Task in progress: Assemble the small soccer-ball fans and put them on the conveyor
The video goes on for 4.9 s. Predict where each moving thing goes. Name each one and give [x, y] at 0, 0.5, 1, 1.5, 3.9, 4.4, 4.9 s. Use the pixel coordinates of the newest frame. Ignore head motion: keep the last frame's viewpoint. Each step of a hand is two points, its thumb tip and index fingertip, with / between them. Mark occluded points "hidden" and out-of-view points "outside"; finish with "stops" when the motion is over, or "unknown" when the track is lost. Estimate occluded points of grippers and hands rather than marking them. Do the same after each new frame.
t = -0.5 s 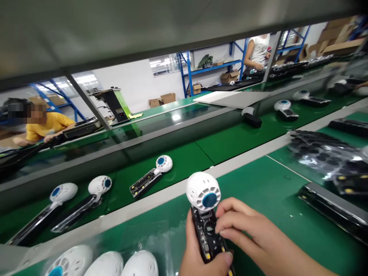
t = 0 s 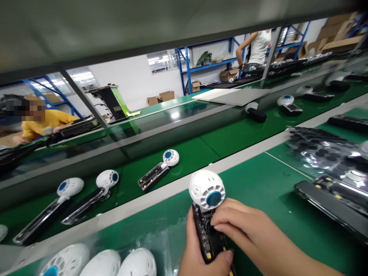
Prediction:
soccer-ball fan with black handle: [209, 219] [207, 216] [199, 214] [216, 214] [284, 129] stops
soccer-ball fan with black handle: [159, 169] [159, 169] [159, 169] [159, 169] [211, 266] [211, 257] [209, 253]
left hand: [227, 253]/[195, 206] [227, 249]/[196, 206] [218, 238]/[195, 204] [237, 237]/[209, 200] [186, 231]/[224, 247] [192, 231]/[217, 238] unknown
right hand: [217, 222]/[212, 233] [216, 222]/[211, 232] [218, 235]/[201, 221] [216, 217]/[207, 194] unknown

